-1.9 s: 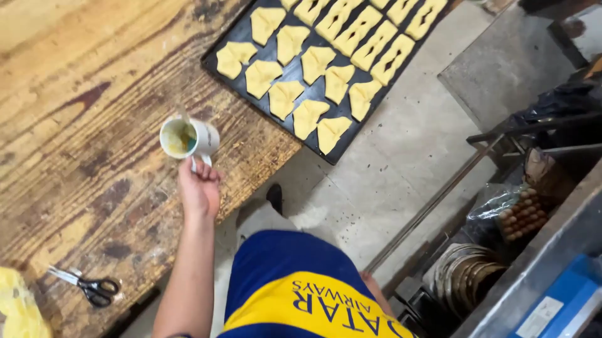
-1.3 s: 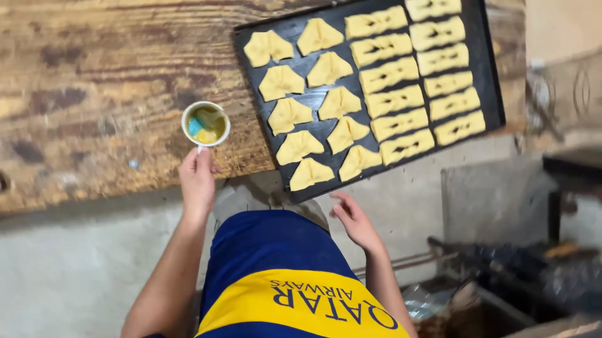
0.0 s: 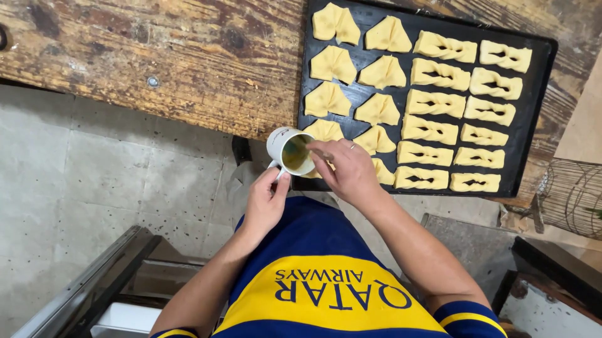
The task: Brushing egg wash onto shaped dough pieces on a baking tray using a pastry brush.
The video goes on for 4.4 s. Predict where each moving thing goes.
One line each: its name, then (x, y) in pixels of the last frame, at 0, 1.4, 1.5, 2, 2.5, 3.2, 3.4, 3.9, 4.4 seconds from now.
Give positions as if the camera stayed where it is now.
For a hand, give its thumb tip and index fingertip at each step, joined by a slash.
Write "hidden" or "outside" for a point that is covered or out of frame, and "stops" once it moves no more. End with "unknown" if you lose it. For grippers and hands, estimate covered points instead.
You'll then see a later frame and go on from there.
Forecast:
white mug: (293, 151) (299, 145) (302, 144) (285, 147) (274, 129) (263, 113) (261, 109) (270, 117) (306, 130)
pastry brush with turquoise bristles: (309, 149) (360, 115) (360, 109) (349, 70) (337, 82) (337, 34) (340, 35) (355, 26) (326, 130)
left hand: (287, 172)/(284, 189) (290, 164)/(290, 182) (292, 163)/(292, 181) (275, 169)/(279, 186) (264, 152)/(269, 171) (254, 135)/(258, 155) (250, 132)/(254, 152) (259, 139)/(262, 160) (297, 149)/(294, 167)
right hand: (310, 154)/(307, 145) (396, 108)/(382, 107) (389, 100)/(376, 102) (354, 80)/(351, 71) (340, 105)/(335, 103) (348, 38)/(343, 28) (344, 49)/(338, 43) (363, 39)/(358, 28) (334, 134)/(330, 129)

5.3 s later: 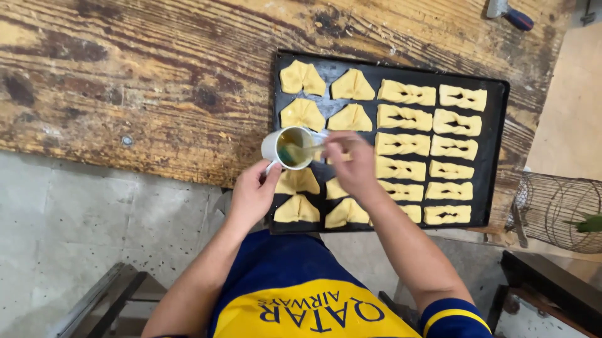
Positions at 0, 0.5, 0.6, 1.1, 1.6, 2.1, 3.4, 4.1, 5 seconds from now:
white mug: (290, 148) (267, 159) (259, 163) (258, 169) (269, 177) (290, 195) (263, 199) (257, 202) (281, 209)
pastry brush with turquoise bristles: (313, 149) (335, 105) (349, 80) (332, 117) (324, 161) (301, 200) (305, 191) (305, 203) (329, 206)
left hand: (277, 166)/(276, 179) (255, 182)/(261, 192) (248, 186)/(255, 195) (246, 190)/(254, 201) (258, 198)/(255, 215) (286, 213)/(277, 226) (252, 220)/(256, 237) (245, 225)/(247, 245) (270, 228)/(272, 239)
right hand: (328, 144)/(322, 144) (344, 104)/(343, 100) (358, 84)/(356, 78) (353, 129)/(349, 129) (337, 166)/(330, 161) (299, 213)/(296, 202) (314, 206)/(306, 203) (308, 210)/(304, 208) (353, 221)/(341, 214)

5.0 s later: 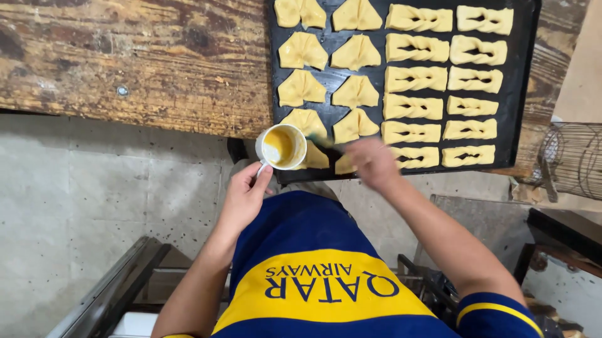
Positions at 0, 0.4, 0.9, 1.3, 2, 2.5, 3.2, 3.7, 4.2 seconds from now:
white mug: (281, 146) (306, 159) (292, 172) (249, 164) (235, 169) (248, 168) (310, 181) (337, 188) (325, 196)
pastry brush with turquoise bristles: (335, 147) (326, 163) (333, 168) (330, 155) (322, 168) (349, 167) (331, 182) (379, 147) (368, 170)
left hand: (271, 166)/(275, 179) (296, 178)/(300, 191) (280, 189)/(279, 204) (240, 185)/(244, 202) (222, 186)/(224, 204) (233, 185)/(233, 201) (298, 193)/(292, 208) (326, 206)/(327, 221) (318, 218)/(325, 232)
right hand: (361, 161)/(348, 157) (333, 169)/(330, 159) (352, 169)/(343, 168) (344, 160)/(341, 154) (328, 186)/(326, 183) (361, 179)/(357, 173) (339, 179)/(338, 183) (382, 149)/(381, 144) (376, 185)/(377, 186)

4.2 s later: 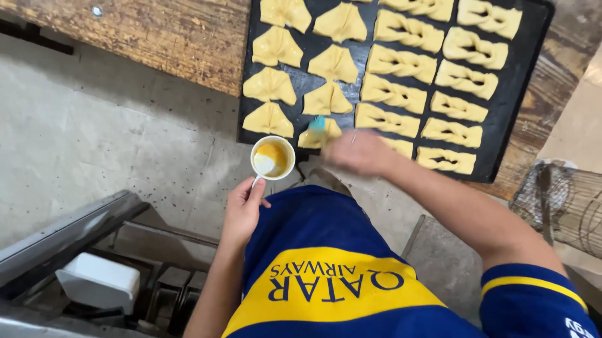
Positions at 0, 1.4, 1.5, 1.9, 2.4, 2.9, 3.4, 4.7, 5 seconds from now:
white mug: (273, 158) (290, 98) (297, 96) (304, 90) (279, 87) (278, 78) (278, 65) (318, 71) (326, 66)
pastry brush with turquoise bristles: (324, 141) (332, 102) (317, 95) (342, 85) (345, 58) (341, 29) (348, 1) (334, 72) (334, 65)
left hand: (261, 178)/(265, 195) (280, 118)/(277, 135) (288, 115)/(283, 133) (290, 107)/(283, 127) (267, 107)/(264, 126) (266, 98)/(264, 119) (267, 84)/(261, 104) (307, 89)/(298, 109) (316, 83)/(308, 102)
right hand: (328, 158)/(332, 161) (357, 118)/(353, 115) (324, 103)/(320, 96) (361, 82)/(354, 79) (353, 72)/(346, 64) (350, 29)/(346, 30) (345, 2)/(361, 31) (343, 71)/(341, 64) (336, 77)/(336, 64)

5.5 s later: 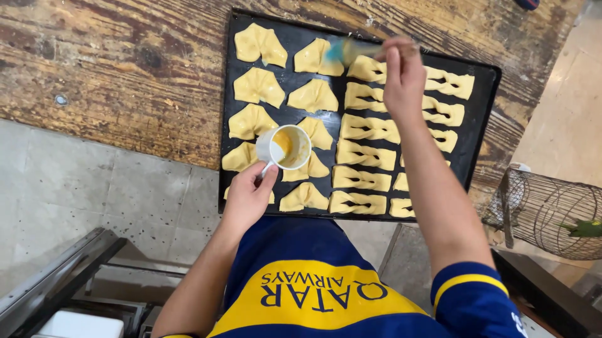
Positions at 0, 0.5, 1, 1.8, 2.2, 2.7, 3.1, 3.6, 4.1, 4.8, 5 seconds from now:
white mug: (284, 147) (273, 153) (277, 153) (283, 163) (279, 167) (296, 178) (308, 186) (285, 190) (278, 187) (291, 191) (305, 200)
pastry brush with turquoise bristles: (365, 51) (347, 75) (345, 83) (335, 124) (349, 101) (344, 189) (330, 185) (338, 146) (347, 131) (343, 199) (317, 200)
left hand: (275, 166)/(267, 186) (264, 173)/(262, 191) (265, 172)/(266, 191) (272, 182)/(272, 202) (269, 187)/(271, 206) (285, 198)/(283, 214) (298, 201)/(296, 214) (274, 210)/(273, 228) (269, 207)/(270, 224) (282, 209)/(276, 227) (297, 214)/(292, 232)
right hand: (392, 48)/(383, 46) (356, 75)/(352, 71) (358, 88)/(352, 84) (340, 133)/(331, 127) (356, 111)/(351, 107) (368, 208)/(358, 197) (348, 183)/(341, 183) (346, 155)/(343, 154) (354, 142)/(347, 136) (380, 213)/(369, 203) (318, 213)/(316, 203)

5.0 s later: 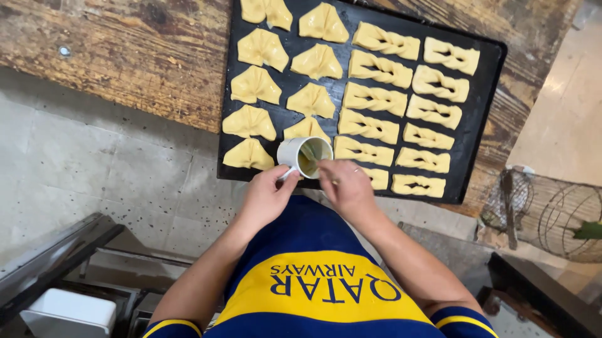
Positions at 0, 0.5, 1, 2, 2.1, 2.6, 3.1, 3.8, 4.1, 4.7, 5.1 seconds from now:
white mug: (306, 157) (300, 167) (263, 161) (255, 161) (254, 161) (295, 175) (277, 179) (275, 176) (277, 177) (328, 189) (331, 186)
pastry brush with turquoise bristles: (317, 161) (329, 168) (324, 156) (317, 135) (348, 125) (311, 180) (345, 173) (329, 178) (324, 190) (348, 193) (343, 193)
left hand: (297, 170)/(291, 189) (289, 182)/(283, 197) (253, 181)/(256, 196) (245, 182)/(251, 194) (245, 182)/(251, 195) (283, 190)/(278, 206) (266, 198)/(267, 215) (263, 196)/(265, 212) (262, 195)/(264, 214) (316, 201)/(311, 214) (321, 197)/(312, 213)
right hand: (318, 175)/(316, 165) (343, 171)/(336, 166) (331, 163)/(331, 157) (333, 151)/(328, 155) (362, 135)/(356, 128) (313, 183)/(310, 172) (368, 165)/(361, 168) (335, 185)/(332, 180) (328, 198)/(327, 194) (353, 198)/(349, 191) (348, 199)/(344, 190)

